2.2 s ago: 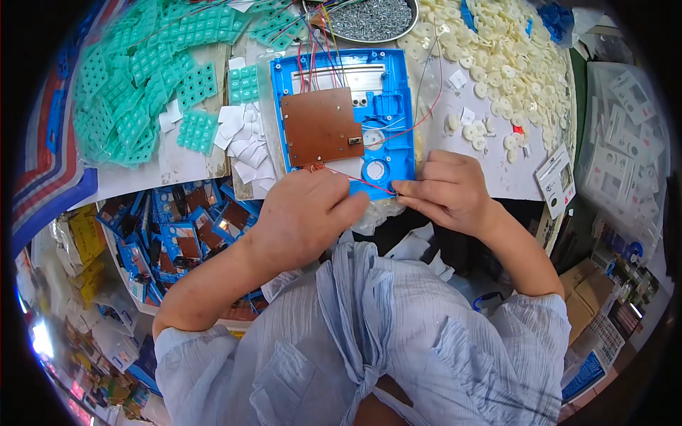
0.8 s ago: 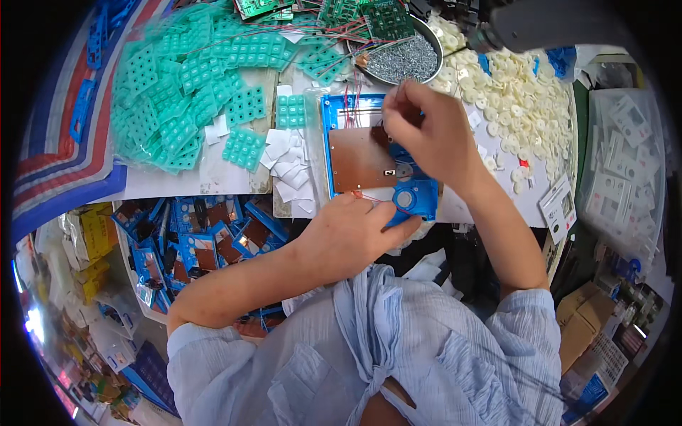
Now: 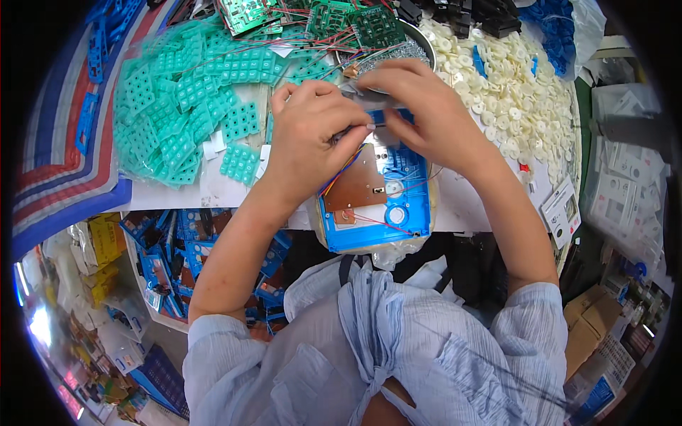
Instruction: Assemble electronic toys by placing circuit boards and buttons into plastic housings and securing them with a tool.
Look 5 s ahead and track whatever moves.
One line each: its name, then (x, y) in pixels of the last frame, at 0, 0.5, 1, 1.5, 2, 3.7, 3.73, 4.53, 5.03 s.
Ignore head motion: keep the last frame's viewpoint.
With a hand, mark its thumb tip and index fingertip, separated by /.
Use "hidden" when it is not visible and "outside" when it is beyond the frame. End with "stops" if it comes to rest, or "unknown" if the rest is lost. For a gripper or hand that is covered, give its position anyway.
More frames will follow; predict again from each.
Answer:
left hand: (361, 128)/(361, 124) (356, 146)/(358, 133) (371, 141)/(369, 137) (373, 158)/(368, 152) (376, 160)/(374, 152) (370, 142)/(365, 138) (370, 143)/(364, 140) (355, 176)/(373, 159) (359, 183)/(380, 164)
right hand: (396, 111)/(370, 86) (374, 109)/(368, 99) (394, 192)/(394, 183) (394, 192)/(399, 186) (400, 191)/(404, 187) (403, 185)/(391, 159) (402, 184)/(389, 158) (408, 203)/(394, 167) (414, 191)/(402, 169)

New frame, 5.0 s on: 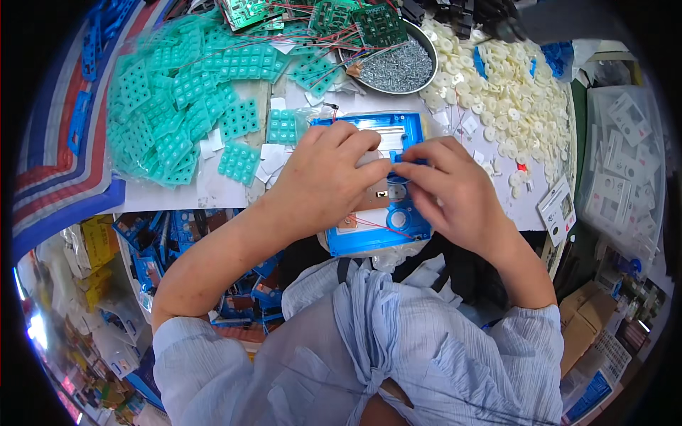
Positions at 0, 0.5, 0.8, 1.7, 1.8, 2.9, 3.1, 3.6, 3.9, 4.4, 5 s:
black plastic card slot: hidden hidden hidden hidden hidden hidden hidden hidden (468, 5) (395, 198) (394, 179)
left hand: (361, 183)/(383, 164) (358, 236)/(374, 197) (341, 230)/(357, 204) (351, 140)/(352, 131) (351, 140)/(352, 133) (340, 164)/(345, 154) (334, 158)/(336, 149) (343, 160)/(347, 149) (341, 158)/(343, 151) (331, 155)/(333, 149) (328, 155)/(329, 147)
right hand: (417, 192)/(406, 169) (456, 185)/(442, 162) (452, 202)/(440, 176) (367, 140)/(353, 123) (370, 141)/(357, 123) (496, 14)/(495, 6) (436, 57)/(420, 38) outside outside (429, 170)/(413, 155) (413, 215)/(423, 162)

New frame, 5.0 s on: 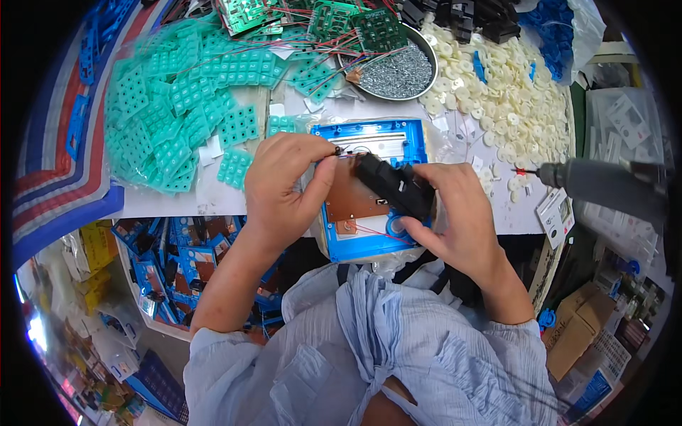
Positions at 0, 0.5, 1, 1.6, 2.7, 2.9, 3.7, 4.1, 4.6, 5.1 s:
black plastic card slot: (394, 186) (376, 190) (371, 192) (377, 193) (366, 200) (366, 200) (363, 197) (363, 197) (363, 197) (375, 195)
gray electric screwdriver: (613, 186) (613, 186) (613, 186) (613, 186) (613, 186) (613, 186) (613, 186) (581, 81) (579, 143) (545, 238)
left hand: (327, 161)/(329, 153) (345, 172)/(349, 160) (347, 175)/(371, 161) (349, 175)/(358, 167) (359, 229)/(350, 178) (358, 229)/(353, 177) (397, 76)/(398, 77) (396, 80)/(394, 83) (402, 126)/(393, 117) (361, 221)/(367, 206)
right hand: (413, 221)/(423, 169) (402, 211)/(390, 163) (400, 210)/(391, 168) (398, 211)/(387, 168) (394, 222)/(363, 179) (390, 222)/(371, 170) (520, 299)/(557, 246) (620, 88)/(574, 22) (596, 158)/(580, 85) (476, 327)/(530, 229)

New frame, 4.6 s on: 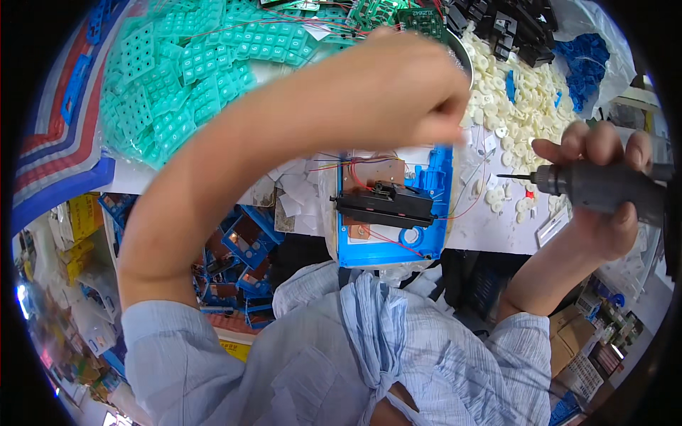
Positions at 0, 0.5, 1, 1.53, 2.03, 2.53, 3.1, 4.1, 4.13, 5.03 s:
black plastic card slot: (385, 206) (398, 205) (382, 207) (384, 210) (381, 210) (393, 177) (401, 144) stops
gray electric screwdriver: (602, 187) (571, 290) (565, 251) (548, 252) (538, 266) (605, 158) (605, 158) (605, 158) (605, 158) (625, 157)
left hand: (435, 135)/(427, 124) (379, 231)/(391, 218) (368, 237)/(362, 187) (361, 232)/(368, 197) (365, 225)/(367, 200) (376, 207)/(368, 165) (373, 205)/(368, 144) (366, 194)/(382, 147) (365, 191)/(381, 146) (428, 77)/(428, 68)
right hand: (623, 216)/(623, 143) (528, 376)/(593, 304) (522, 301)/(567, 216) (442, 271)/(476, 187) (358, 248)/(404, 202) (452, 252)/(545, 188) (424, 164)/(423, 133) (437, 236)/(448, 156) (444, 258)/(452, 177) (612, 150)/(608, 81)

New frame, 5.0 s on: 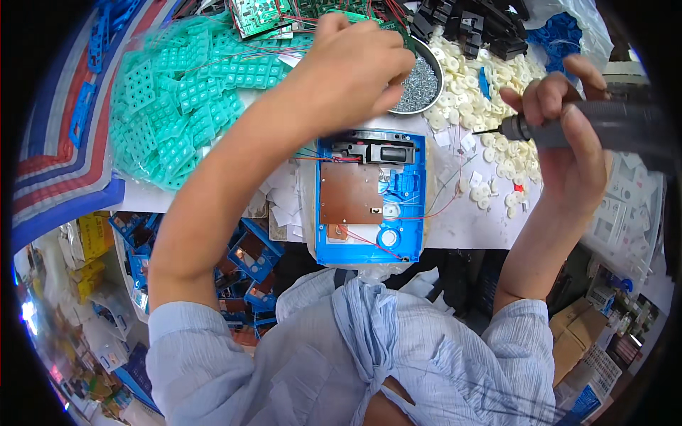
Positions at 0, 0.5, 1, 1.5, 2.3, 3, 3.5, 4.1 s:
blue toy housing with brown circuit board: (371, 197) (371, 197) (373, 197) (370, 197) (369, 200) (153, 298) (181, 291) hidden
black plastic card slot: (370, 150) (370, 150) (389, 153) (375, 152) (393, 156) (205, 260) (151, 297) hidden
gray electric screwdriver: (591, 126) (571, 230) (579, 188) (537, 117) (608, 144) (587, 125) stops
left hand: (394, 86)/(394, 78) (388, 214)/(388, 205) (378, 193)/(383, 180) (372, 188)/(378, 182) (377, 171)/(386, 148) (140, 309)/(138, 293) (160, 300)/(128, 277) (237, 261)/(230, 242)
right hand: (574, 121)/(560, 51) (544, 286)/(590, 186) (544, 164)/(573, 88) (419, 103)/(446, 97) (575, 113)/(601, 85) (554, 130)/(547, 126) (552, 72)/(556, 63) (506, 248)/(509, 213)

